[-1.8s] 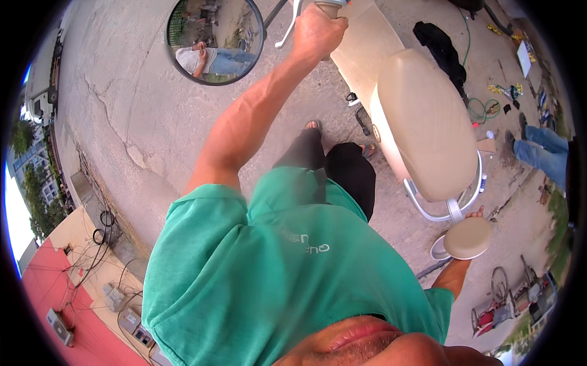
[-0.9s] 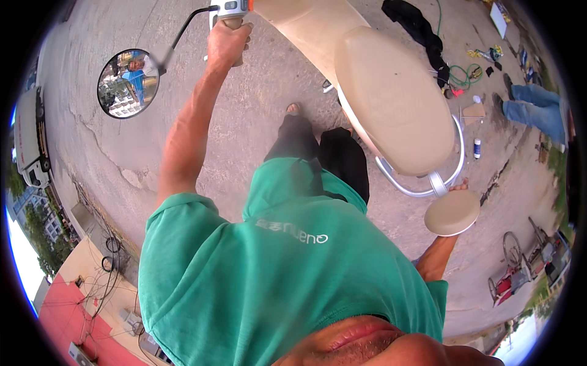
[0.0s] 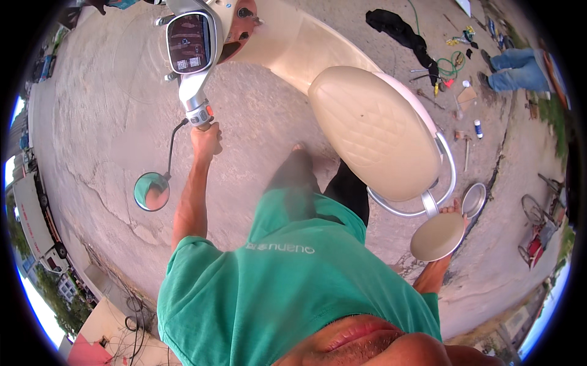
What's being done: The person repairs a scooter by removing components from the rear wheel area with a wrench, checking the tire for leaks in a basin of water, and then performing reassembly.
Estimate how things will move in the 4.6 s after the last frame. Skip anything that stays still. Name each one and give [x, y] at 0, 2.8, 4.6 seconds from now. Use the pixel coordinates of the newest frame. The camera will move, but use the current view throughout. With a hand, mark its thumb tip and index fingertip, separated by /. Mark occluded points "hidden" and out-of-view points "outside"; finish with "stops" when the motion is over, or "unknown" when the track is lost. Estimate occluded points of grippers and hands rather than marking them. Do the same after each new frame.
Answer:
cream and pink scooter: [339, 96] [311, 89] [323, 117]
left hand: [216, 123]/[213, 119] [215, 165]/[213, 163] [200, 165]/[197, 167]
right hand: [464, 213]/[453, 199] [409, 173]/[410, 175] [400, 186]/[401, 183]

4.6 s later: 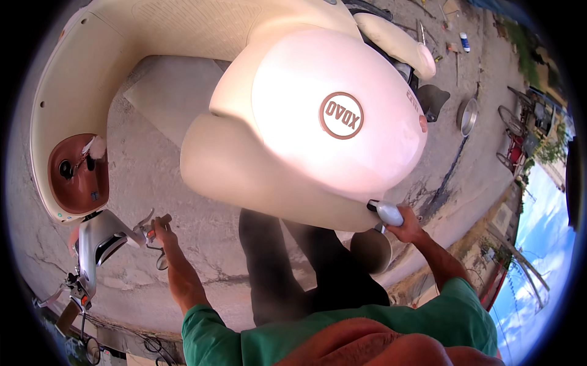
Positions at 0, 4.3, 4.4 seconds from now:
cream and pink scooter: [266, 110] [439, 116] [439, 116]
round metal basin: [468, 117] outside outside
left hand: [157, 219]/[155, 217] [416, 4]/[410, 7] [405, 1]/[399, 4]
right hand: [385, 225]/[387, 216] outside outside

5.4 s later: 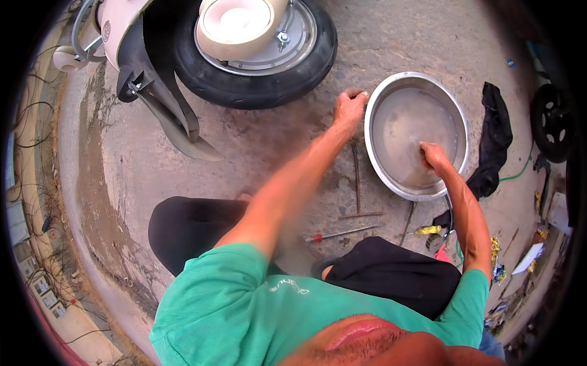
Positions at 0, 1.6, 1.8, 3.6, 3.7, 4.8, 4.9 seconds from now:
left hand: [361, 95]/[359, 94] [265, 75]/[292, 61] [277, 70]/[306, 58] [234, 88]/[250, 75] [228, 87]/[244, 72] [254, 96]/[269, 90] [236, 98]/[249, 86]
right hand: [419, 142]/[422, 150] [416, 130]/[420, 138] [418, 136]/[421, 143] [415, 139]/[417, 148] [415, 139]/[418, 148] [415, 141]/[420, 152] [416, 143]/[421, 151]

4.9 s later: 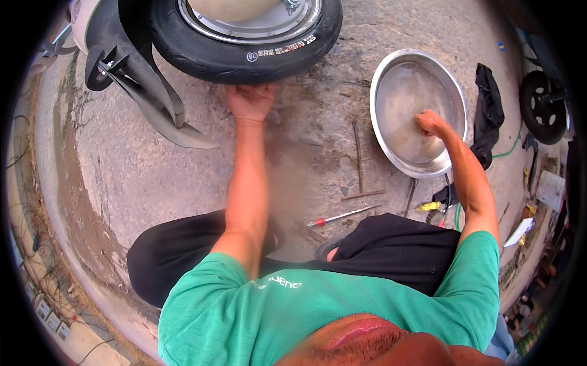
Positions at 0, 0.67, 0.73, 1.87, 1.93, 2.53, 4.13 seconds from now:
left hand: [229, 73]/[245, 58] [272, 57]/[294, 50] [268, 60]/[289, 52] [252, 60]/[272, 48] [254, 60]/[273, 49] [259, 57]/[276, 47] [345, 74]/[350, 79]
right hand: [417, 120]/[423, 128] [418, 120]/[424, 130] [418, 119]/[424, 129] [385, 30]/[376, 39] [363, 8]/[347, 15] [328, 17]/[325, 5] [464, 120]/[469, 114]

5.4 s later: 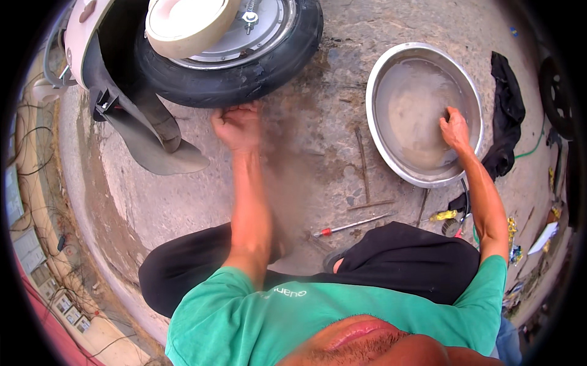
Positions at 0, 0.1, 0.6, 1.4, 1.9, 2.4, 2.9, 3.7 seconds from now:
round metal basin: [424, 114] [424, 114] [424, 114] [424, 114] [424, 114] [424, 114] [420, 116] [407, 181]
left hand: [223, 107]/[231, 95] [213, 108]/[220, 95] [190, 105]/[197, 81] [222, 95]/[236, 76] [197, 103]/[209, 84] [278, 90]/[290, 89] [356, 74]/[366, 80] [357, 92]/[346, 102]
right hand: [443, 118]/[447, 109] [443, 117]/[448, 109] [445, 117]/[449, 115] [445, 118]/[449, 117] [445, 115]/[450, 117] [447, 121]/[451, 121] [474, 119]/[479, 120] [474, 218]/[466, 219]

